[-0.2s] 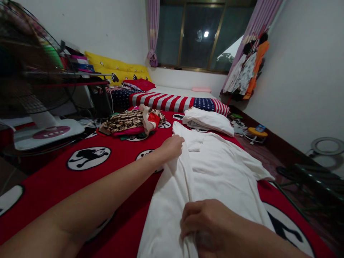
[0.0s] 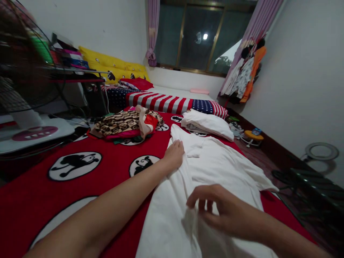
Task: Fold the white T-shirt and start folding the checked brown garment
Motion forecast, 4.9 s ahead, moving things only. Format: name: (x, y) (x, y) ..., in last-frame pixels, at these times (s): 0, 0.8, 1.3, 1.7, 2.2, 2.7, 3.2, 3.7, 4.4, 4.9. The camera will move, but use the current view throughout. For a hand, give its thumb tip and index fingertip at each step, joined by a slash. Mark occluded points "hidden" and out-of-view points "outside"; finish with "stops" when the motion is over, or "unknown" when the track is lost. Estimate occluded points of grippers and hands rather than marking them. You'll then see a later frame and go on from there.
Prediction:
white T-shirt: (204, 173) (199, 177) (197, 171) (198, 169) (202, 173) (201, 176) (200, 178) (203, 183) (207, 186) (197, 195)
left hand: (180, 152)/(183, 143) (184, 152)/(183, 143) (185, 153)/(183, 146) (184, 153)/(182, 140) (184, 153)/(180, 144) (184, 152)/(180, 143) (184, 153)/(181, 144) (187, 156)/(185, 146) (187, 156)/(185, 147) (187, 152)/(188, 156)
right hand: (207, 213)/(189, 207) (201, 143)/(200, 138) (185, 128)/(184, 128) (186, 126)/(186, 128) (195, 128)/(198, 129) (209, 132)/(209, 135) (199, 142)/(201, 142) (232, 160)/(229, 156) (267, 162)/(270, 168) (238, 180)/(236, 174)

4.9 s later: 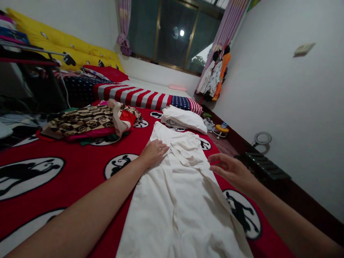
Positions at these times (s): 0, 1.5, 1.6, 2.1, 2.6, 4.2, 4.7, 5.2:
white T-shirt: (177, 185) (174, 169) (171, 171) (171, 169) (171, 181) (178, 200) (178, 183) (178, 171)
left hand: (167, 147)/(168, 151) (165, 135)/(161, 133) (166, 135)/(160, 128) (164, 137)/(166, 129) (162, 139)/(163, 134) outside unknown
right hand: (210, 166)/(208, 162) (204, 209)/(199, 209) (196, 157)/(193, 157) (185, 134)/(186, 135) (179, 144)/(181, 134) (214, 253)/(201, 231) unknown

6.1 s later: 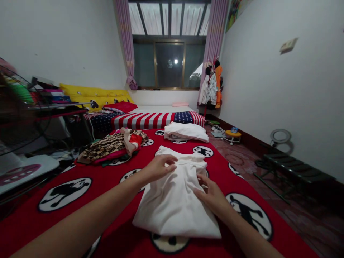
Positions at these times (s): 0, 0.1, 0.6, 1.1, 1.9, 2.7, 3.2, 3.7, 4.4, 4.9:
white T-shirt: (177, 197) (176, 196) (175, 195) (178, 195) (175, 200) (168, 199) (169, 201) (172, 200) (179, 187) (179, 188)
left hand: (177, 167)/(178, 161) (187, 166)/(187, 157) (192, 170)/(181, 169) (199, 157)/(196, 145) (154, 160)/(154, 165) (166, 161)/(172, 160) (172, 168)/(175, 161) (172, 183)/(163, 184) (159, 166)/(159, 165) (160, 173)/(162, 157)
right hand: (193, 190)/(191, 176) (194, 191)/(190, 176) (196, 195)/(186, 182) (194, 185)/(197, 181) (165, 171)/(158, 165) (170, 154)/(173, 154) (173, 153)/(176, 154) (178, 150)/(181, 153) (195, 156)/(199, 155) (195, 161)/(198, 159)

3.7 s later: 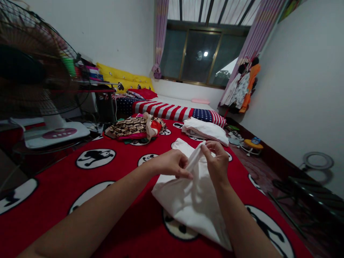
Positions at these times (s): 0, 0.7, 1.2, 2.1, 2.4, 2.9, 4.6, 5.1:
white T-shirt: (191, 192) (193, 183) (193, 183) (195, 174) (194, 174) (194, 176) (237, 148) (218, 134)
left hand: (193, 176)/(184, 175) (177, 157)/(177, 155) (177, 164)/(180, 149) (188, 148)/(186, 141) (178, 156)/(176, 149) (167, 184)/(171, 180) (172, 146)/(174, 143) (172, 146)/(174, 144)
right hand: (204, 145)/(205, 149) (216, 157)/(219, 157) (215, 162)/(218, 160) unknown

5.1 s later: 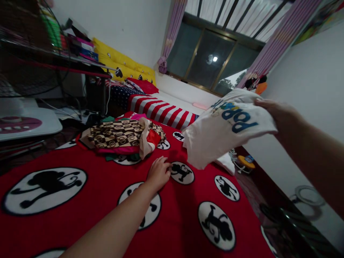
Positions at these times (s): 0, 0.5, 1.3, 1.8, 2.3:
white T-shirt: (230, 164) (217, 147) stops
checked brown garment: (123, 135) (123, 135) (123, 135) (125, 134) (155, 194)
left hand: (170, 170)/(173, 166) (169, 169)/(173, 166) (174, 188)/(172, 174) (148, 156)/(151, 147) outside

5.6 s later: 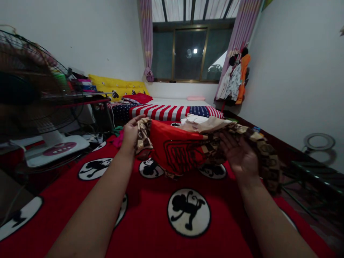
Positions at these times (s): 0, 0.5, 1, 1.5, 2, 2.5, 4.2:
checked brown garment: (196, 145) (198, 161) (199, 160) (199, 159) (210, 187) (186, 157) (184, 148)
left hand: (147, 124)/(144, 118) (179, 183)/(181, 155) (173, 164)/(169, 145) (198, 163)/(202, 157) (188, 176)/(198, 156) (155, 132)/(153, 130) (162, 143)/(161, 130)

